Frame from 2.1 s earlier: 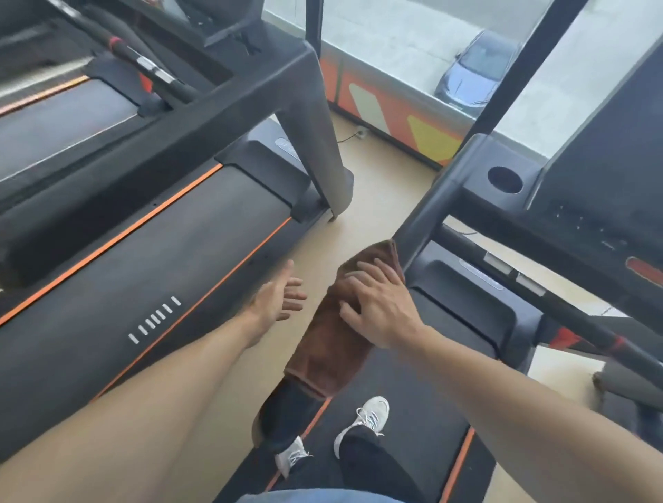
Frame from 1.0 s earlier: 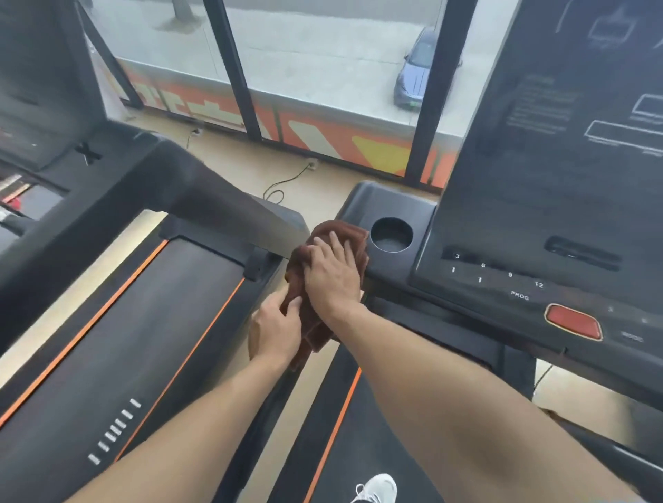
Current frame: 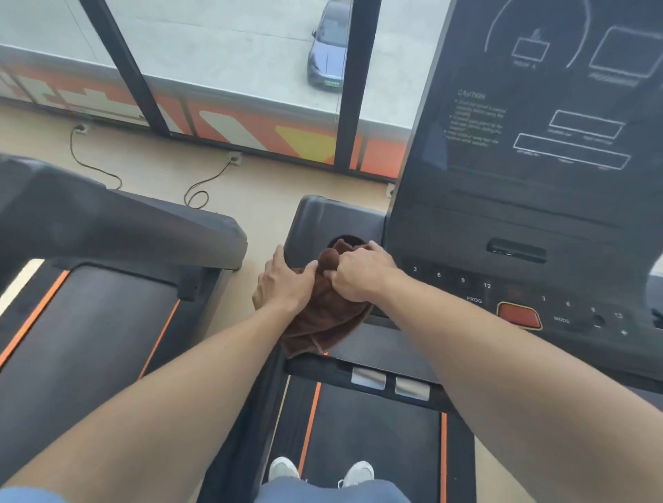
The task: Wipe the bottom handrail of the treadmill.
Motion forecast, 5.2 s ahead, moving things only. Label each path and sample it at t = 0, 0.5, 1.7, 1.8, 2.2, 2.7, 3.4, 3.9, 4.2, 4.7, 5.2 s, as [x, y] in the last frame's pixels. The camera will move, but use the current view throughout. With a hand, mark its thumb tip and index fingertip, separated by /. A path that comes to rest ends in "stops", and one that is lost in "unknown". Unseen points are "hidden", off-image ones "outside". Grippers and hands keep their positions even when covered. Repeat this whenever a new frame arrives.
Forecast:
brown cleaning cloth: [329, 301] [331, 297] [337, 372] [334, 378] [343, 455] [330, 422] [317, 379] [311, 375] [396, 402] [349, 386] [306, 388]
left hand: [312, 259]/[278, 244] [308, 277]/[289, 250] [310, 341]/[304, 350] [308, 359]/[307, 361] [324, 443]/[326, 437] [317, 370]/[310, 372] [291, 349]/[269, 317] [286, 344]/[261, 315] [289, 341]/[250, 327] [285, 340]/[251, 327] [272, 338]/[250, 326]
right hand: [329, 265]/[344, 272] [324, 266]/[329, 260] [337, 415]/[324, 379] [337, 401]/[343, 357] [343, 464]/[360, 449] [338, 415]/[360, 397] [297, 393]/[311, 348] [308, 386]/[321, 349] [403, 408]/[407, 382] [343, 390]/[348, 364] [292, 360]/[305, 349]

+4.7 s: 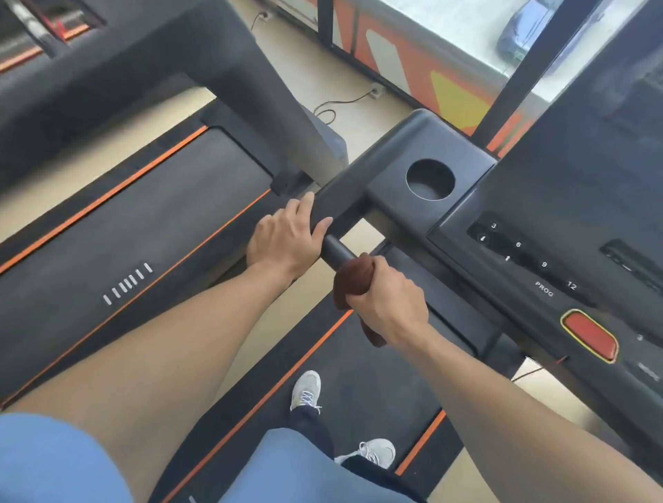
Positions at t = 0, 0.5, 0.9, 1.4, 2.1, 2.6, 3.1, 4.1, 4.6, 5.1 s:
brown cleaning cloth: [358, 290] [322, 269] [330, 276] [394, 318] [455, 375] [412, 336] [331, 251] [447, 364] [481, 394] outside
left hand: [325, 219]/[305, 196] [316, 209]/[304, 194] [324, 224]/[321, 194] [385, 295]/[378, 279] [448, 365]/[448, 330] [353, 228]/[352, 204] [325, 191]/[313, 189] [338, 234]/[332, 218] [491, 368]/[475, 356] outside
right hand: [351, 289]/[369, 274] [322, 240]/[338, 237] [321, 262]/[347, 250] [401, 339]/[417, 319] [447, 387]/[478, 365] [399, 337]/[425, 325] [317, 246]/[340, 242] [442, 383]/[469, 356] [487, 434]/[518, 414] outside

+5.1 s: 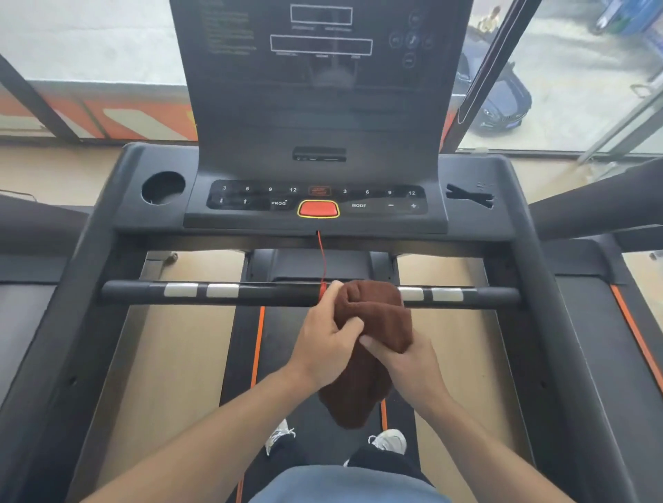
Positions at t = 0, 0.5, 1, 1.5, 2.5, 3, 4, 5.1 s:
brown cleaning cloth: [368, 342] [384, 297] [366, 312] [362, 294] [423, 296] [371, 298] [393, 297] [475, 304]
left hand: [354, 319]/[353, 312] [341, 279]/[333, 269] [325, 273]/[336, 242] [317, 269]/[326, 255] [329, 265]/[335, 271] [331, 267]/[327, 259] [312, 270]/[329, 252] [451, 278]/[422, 290]
right hand: [360, 338]/[369, 323] [395, 260]/[416, 230] [352, 321]/[351, 302] [334, 304]/[341, 286] [410, 308]/[409, 292] [356, 312]/[361, 291] [373, 311]/[378, 290] [470, 320]/[472, 278]

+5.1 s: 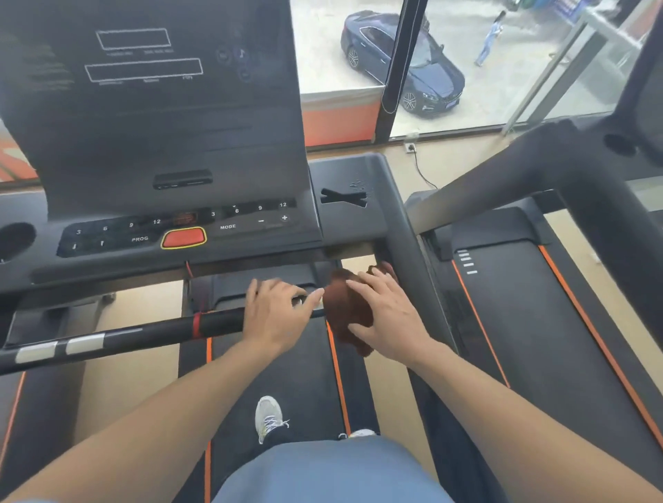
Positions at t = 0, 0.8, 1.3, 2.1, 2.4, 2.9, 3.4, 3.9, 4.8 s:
brown cleaning cloth: [354, 306] [391, 227] [372, 192] [361, 195] [364, 204] [391, 209] [383, 187] [366, 177] [401, 253]
left hand: [318, 288]/[307, 301] [379, 191]/[378, 174] [328, 197]/[338, 160] [326, 264]/[333, 260] [338, 274]/[342, 273] [357, 215]/[363, 195] [357, 197]/[355, 166] [361, 181]/[345, 156] [359, 260]/[362, 240]
right hand: [350, 324]/[350, 281] [399, 234]/[400, 233] [348, 187]/[354, 169] [326, 185]/[328, 163] [336, 220]/[331, 199] [374, 215]/[385, 192] [372, 164]/[382, 148] [346, 149]/[342, 156] [381, 235]/[404, 223]

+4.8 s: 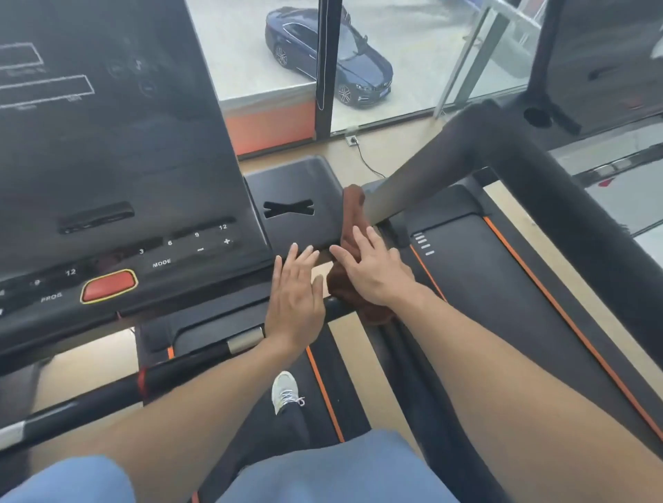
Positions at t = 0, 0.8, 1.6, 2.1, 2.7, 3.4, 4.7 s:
brown cleaning cloth: [357, 259] [345, 236] [345, 244] [374, 315] [454, 459] outside [396, 363]
left hand: [316, 274]/[316, 252] [317, 291]/[323, 259] [317, 289]/[322, 286] [319, 288]/[323, 292] [442, 470]/[437, 424] outside [355, 499]/[360, 491]
right hand: [334, 245]/[356, 226] [337, 217]/[355, 202] [326, 236]/[351, 220] [365, 331]/[394, 278] [442, 468]/[475, 402] outside [384, 377]/[393, 340]

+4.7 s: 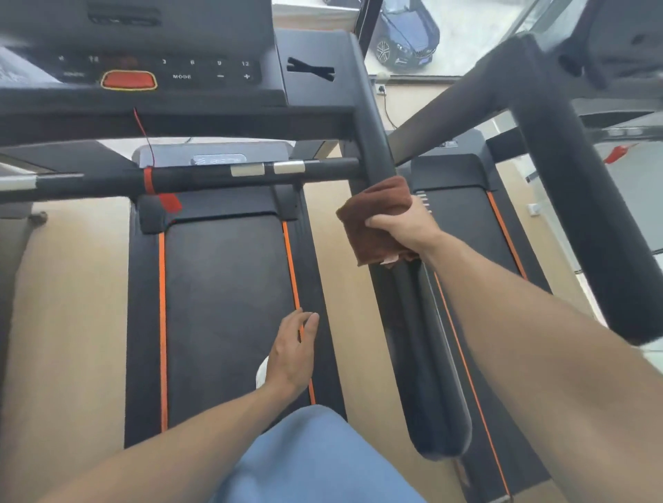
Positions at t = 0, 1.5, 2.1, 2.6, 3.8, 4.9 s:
brown cleaning cloth: [376, 220] outside [451, 442] [426, 384] [384, 225] [452, 446]
left hand: [314, 317]/[319, 315] [411, 482]/[410, 484] [397, 454]/[414, 453] [386, 395]/[394, 401] [330, 349]/[339, 352] outside
right hand: [363, 224]/[378, 205] [434, 485]/[436, 492] [451, 470]/[471, 429] [407, 370]/[460, 330] [361, 233]/[404, 176] [454, 469]/[463, 421]

